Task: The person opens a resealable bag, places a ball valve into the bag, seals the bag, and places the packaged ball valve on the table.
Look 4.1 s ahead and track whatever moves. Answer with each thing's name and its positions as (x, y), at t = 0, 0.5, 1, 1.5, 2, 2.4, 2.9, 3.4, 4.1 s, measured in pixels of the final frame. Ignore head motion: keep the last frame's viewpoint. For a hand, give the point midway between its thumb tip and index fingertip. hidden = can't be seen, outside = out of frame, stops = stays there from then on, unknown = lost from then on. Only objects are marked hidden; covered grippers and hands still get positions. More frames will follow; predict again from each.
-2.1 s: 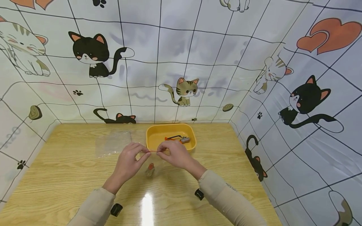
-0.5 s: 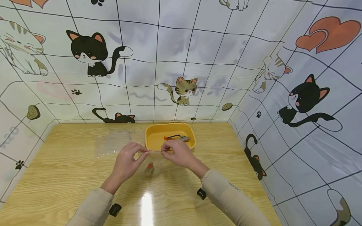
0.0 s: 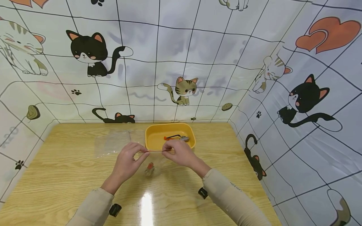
left hand: (150, 154) (150, 154) (150, 154) (149, 154) (149, 154) (148, 154) (147, 154) (144, 152) (158, 153)
right hand: (165, 153) (166, 153) (167, 153) (168, 153) (171, 153) (172, 152) (173, 152) (170, 152) (163, 152)

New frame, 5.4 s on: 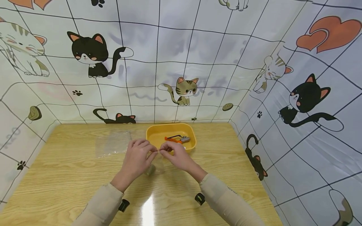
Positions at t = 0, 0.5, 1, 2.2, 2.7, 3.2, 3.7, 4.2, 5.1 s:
left hand: (159, 153) (158, 154) (154, 153) (147, 154) (142, 153) (142, 154) (142, 154) (139, 151) (139, 155)
right hand: (162, 152) (161, 152) (161, 152) (165, 149) (166, 148) (165, 152) (161, 160) (163, 159) (166, 162)

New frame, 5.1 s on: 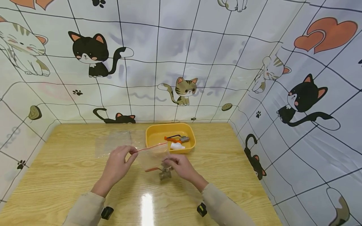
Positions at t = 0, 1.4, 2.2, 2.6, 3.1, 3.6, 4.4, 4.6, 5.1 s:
clear zip bag containing red-handled metal ball valve: (158, 164) (194, 163) (207, 158) stops
clear zip bag with red seal line: (120, 141) (120, 141) (120, 141) (120, 141) (120, 141) (120, 141) (121, 145) (120, 146) (122, 150)
left hand: (139, 154) (134, 160) (132, 161) (131, 161) (133, 157) (143, 155) (144, 159) (143, 159) (141, 157)
right hand: (165, 161) (200, 158) (216, 157) (222, 151) (215, 142) (187, 153) (170, 169) (166, 172) (154, 168)

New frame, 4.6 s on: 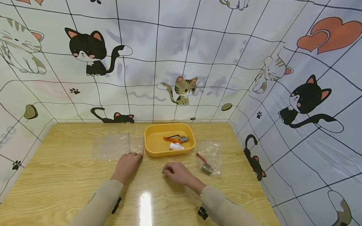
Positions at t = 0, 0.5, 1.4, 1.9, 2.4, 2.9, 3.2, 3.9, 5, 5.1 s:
clear zip bag with red seal line: (118, 147) (119, 151) (122, 165) (122, 165) (125, 165) (125, 164) (125, 163) (131, 165) (137, 169) (137, 169)
left hand: (141, 159) (140, 157) (145, 163) (146, 164) (148, 166) (148, 167) (147, 167) (145, 169) (145, 156) (144, 156)
right hand: (165, 173) (153, 169) (145, 169) (146, 169) (147, 168) (147, 167) (146, 166) (152, 155) stops

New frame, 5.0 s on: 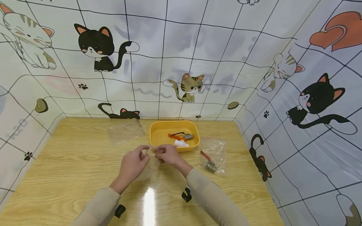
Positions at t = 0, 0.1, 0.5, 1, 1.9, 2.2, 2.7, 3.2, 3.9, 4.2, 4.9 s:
white plastic ball valve with orange handle: (180, 143) (180, 143) (180, 143) (178, 141) (174, 139) (174, 138) (174, 138) (171, 149) (161, 157) (158, 156) (154, 157)
right hand: (156, 153) (157, 153) (165, 145) (182, 141) (176, 141) (177, 138) (177, 140) (174, 151) (164, 157) (160, 157) (155, 158)

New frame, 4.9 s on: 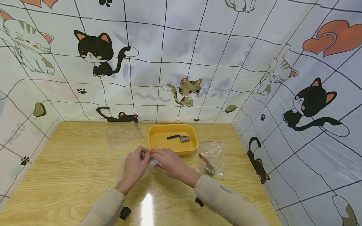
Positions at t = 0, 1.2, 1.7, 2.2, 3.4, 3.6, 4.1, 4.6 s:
clear zip bag with red seal line: (137, 167) (138, 167) (139, 168) (142, 168) (151, 173) (153, 172) (157, 174) (159, 170)
white plastic ball valve with orange handle: (153, 160) (148, 164) (148, 166) (146, 168) (155, 169) (156, 168) (159, 169) (159, 167)
left hand: (152, 153) (150, 152) (150, 151) (150, 149) (147, 144) (149, 148) (152, 151) (147, 153)
right hand: (154, 161) (154, 172) (154, 169) (152, 166) (158, 157) (160, 158) (162, 158) (168, 155)

